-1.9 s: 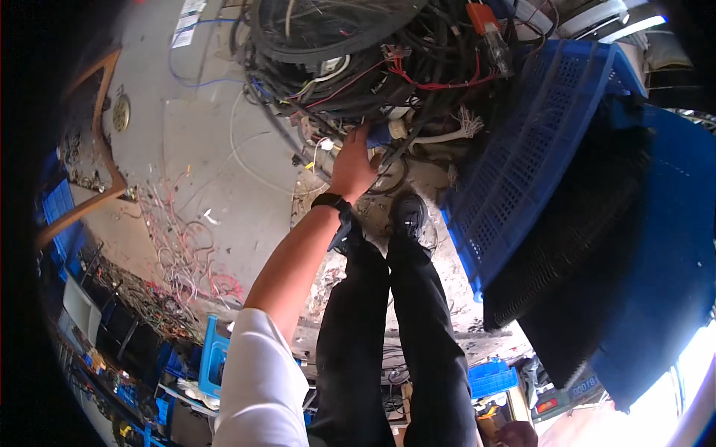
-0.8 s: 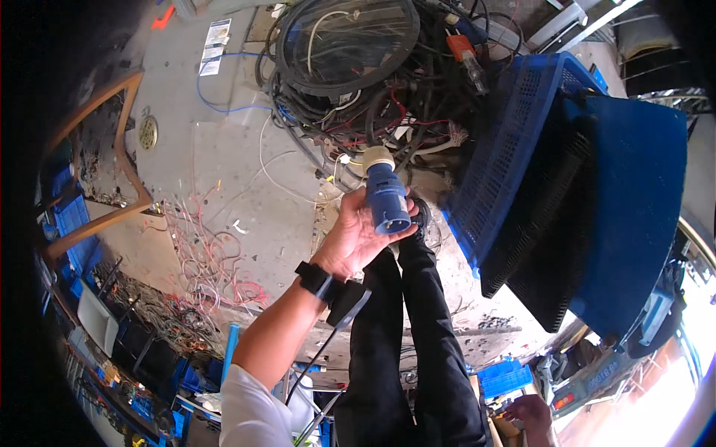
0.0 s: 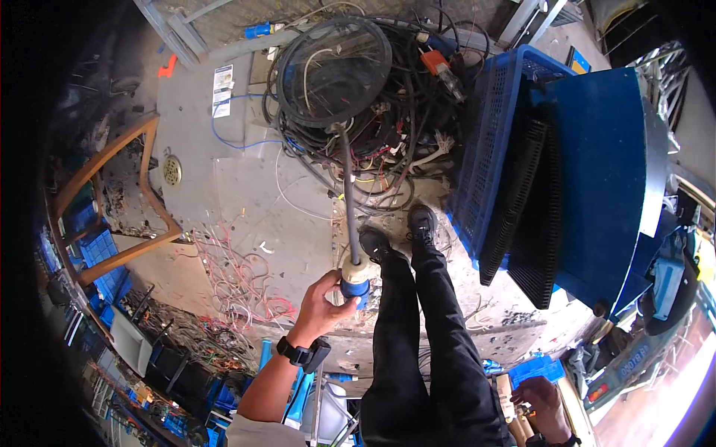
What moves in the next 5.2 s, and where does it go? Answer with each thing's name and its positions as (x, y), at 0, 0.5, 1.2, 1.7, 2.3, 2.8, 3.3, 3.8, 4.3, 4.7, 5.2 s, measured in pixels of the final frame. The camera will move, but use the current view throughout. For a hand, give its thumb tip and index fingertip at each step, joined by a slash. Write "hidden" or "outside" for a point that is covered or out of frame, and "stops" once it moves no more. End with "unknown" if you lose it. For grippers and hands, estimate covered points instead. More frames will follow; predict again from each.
blue industrial plug with cream collar and cable stub: (355, 284) (332, 332) (367, 425) (408, 388) (441, 288) (431, 288) (442, 266) (445, 184) (448, 150) (451, 160) (444, 155)
left hand: (358, 300)/(354, 275) (333, 347)/(316, 318) (359, 424)/(357, 408) (394, 397)/(389, 369) (367, 210)/(365, 204) (417, 281)/(431, 267) (359, 212)/(368, 205) (395, 86)/(401, 81) (428, 57)/(426, 50) (423, 51)/(431, 36) (426, 54)/(425, 39)
right hand: (526, 391)/(523, 387) (544, 396)/(540, 390) (490, 420)/(478, 412) (519, 392)/(509, 389) (498, 336)/(495, 328) (502, 328)/(489, 324) (510, 336)/(500, 328) (496, 248)/(487, 243) (479, 218)/(471, 211) (480, 225)/(473, 217) (476, 220)/(468, 214)

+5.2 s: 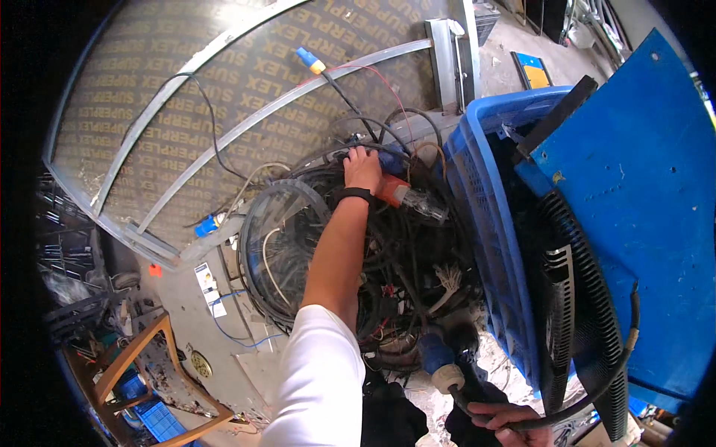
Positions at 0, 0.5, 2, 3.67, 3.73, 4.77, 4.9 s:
blue industrial plug with cream collar and cable stub: (439, 358) outside hidden hidden hidden hidden hidden
blue lidded industrial socket with cable stub: (387, 161) (398, 212) hidden hidden hidden hidden hidden
left hand: (379, 173)/(368, 156) (384, 247)/(396, 213) unknown
right hand: (503, 429)/(492, 424) outside unknown

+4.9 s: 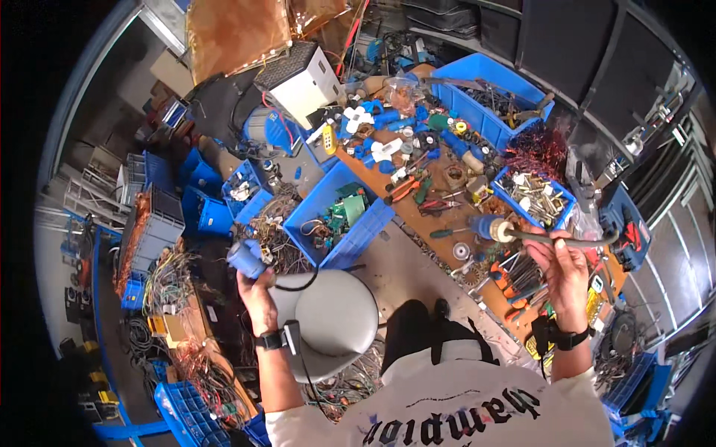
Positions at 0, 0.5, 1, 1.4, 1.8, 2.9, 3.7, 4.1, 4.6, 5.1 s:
blue industrial plug with cream collar and cable stub: (490, 228) (498, 201) (465, 178) (462, 172) (452, 122) (393, 83) (364, 60) (356, 62) (361, 69) (358, 81)
blue lidded industrial socket with cable stub: (247, 260) (353, 109) (408, 112) (414, 111) (403, 94) stops
left hand: (268, 271)/(251, 259) (349, 125)/(350, 106) (400, 114)/(414, 108) (413, 119)/(422, 113) (422, 119)/(443, 141) (392, 94)/(398, 66) (349, 61)/(377, 52) (337, 65)/(371, 53) (344, 74)/(375, 58) (344, 87)/(360, 61)
right hand: (562, 239)/(553, 234) (558, 224)/(552, 218) (515, 211)/(510, 201) (506, 204)/(500, 195) (498, 170)/(490, 159) (386, 95)/(407, 86) (378, 103)/(402, 82) (364, 95)/(389, 75) (359, 92)/(385, 75) (370, 106)/(383, 83)

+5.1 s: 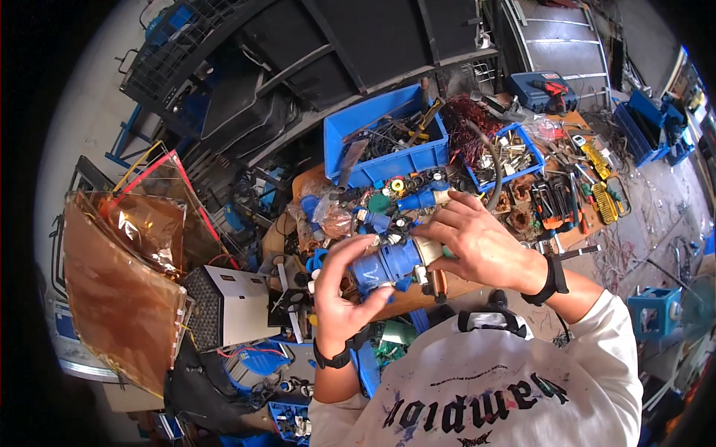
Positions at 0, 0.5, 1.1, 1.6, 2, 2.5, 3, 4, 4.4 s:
blue industrial plug with cream collar and cable stub: (394, 263) (401, 261) (433, 255) (445, 254) (447, 249) (451, 240) (448, 236) (446, 243) (448, 244)
left hand: (393, 285)/(368, 239) (421, 266)/(398, 246) (456, 258)/(430, 233) (467, 262)/(441, 225) (469, 263)/(443, 219) (468, 258)/(450, 238) (459, 249)/(441, 226) (462, 245)/(442, 232) (469, 252)/(450, 230)
right hand: (436, 266)/(420, 231) (432, 254)/(420, 231) (416, 227)/(436, 212) (429, 216)/(446, 209) (435, 205)/(451, 201) (445, 193)/(465, 192) (442, 190)/(460, 190) (443, 200)/(459, 204) (443, 198)/(461, 202)

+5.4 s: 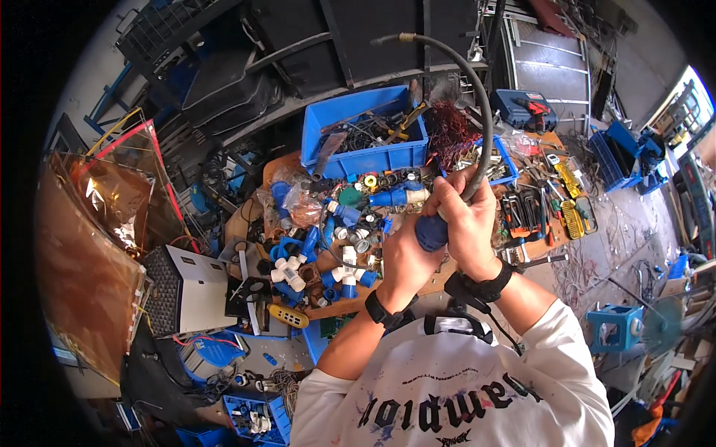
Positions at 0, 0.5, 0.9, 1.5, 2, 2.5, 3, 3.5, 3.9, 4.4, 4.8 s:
blue industrial plug with cream collar and cable stub: (432, 230) (433, 237) (433, 245) (437, 234) (444, 243) (452, 234) (448, 240) (446, 228) (446, 234) (444, 229) (442, 235)
left hand: (445, 239)/(427, 218) (447, 249)/(438, 229) (444, 275)/(441, 266) (457, 251)/(439, 229) (460, 264)/(453, 248) (458, 247)/(444, 223) (458, 275)/(458, 261) (462, 242)/(441, 222) (459, 262)/(454, 251) (451, 241)/(433, 218) (457, 259)/(450, 241)
right hand: (439, 182)/(456, 190) (431, 189)/(450, 195) (426, 197)/(446, 198) (437, 184)/(455, 189) (445, 194)/(463, 200) (458, 182)/(475, 190) (451, 185)/(470, 190) (452, 178)/(467, 185) (452, 183)/(469, 188) (449, 177)/(465, 186) (439, 188)/(447, 191)

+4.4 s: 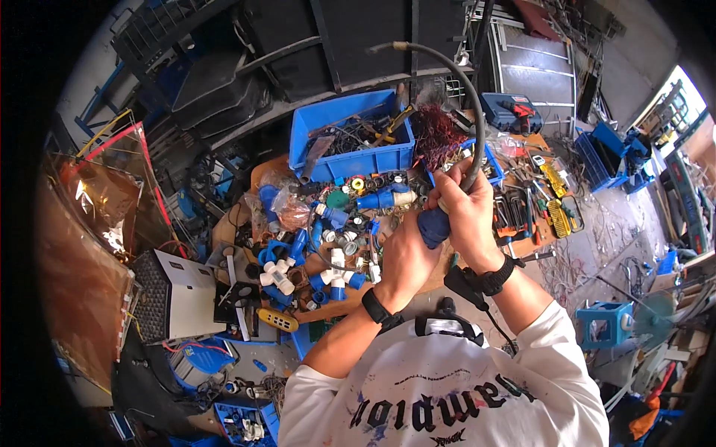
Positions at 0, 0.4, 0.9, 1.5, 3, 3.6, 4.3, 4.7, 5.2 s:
blue industrial plug with cream collar and cable stub: (434, 225) (432, 230) (437, 234) (444, 241) (451, 235) (461, 236) (439, 224) (439, 228) (439, 231)
left hand: (441, 237)/(422, 215) (447, 254)/(440, 237) (453, 260)/(448, 257) (455, 264)/(440, 244) (464, 269)/(457, 245) (468, 273)/(460, 226) (457, 245)/(438, 208) (448, 246)/(435, 228) (446, 254)/(438, 237)
right hand: (438, 172)/(454, 182) (429, 183)/(437, 186) (433, 181)/(440, 187) (455, 188)/(459, 197) (452, 169)/(457, 181) (471, 167)/(471, 175) (431, 180)/(448, 182) (436, 179)/(449, 182) (437, 183)/(449, 182)

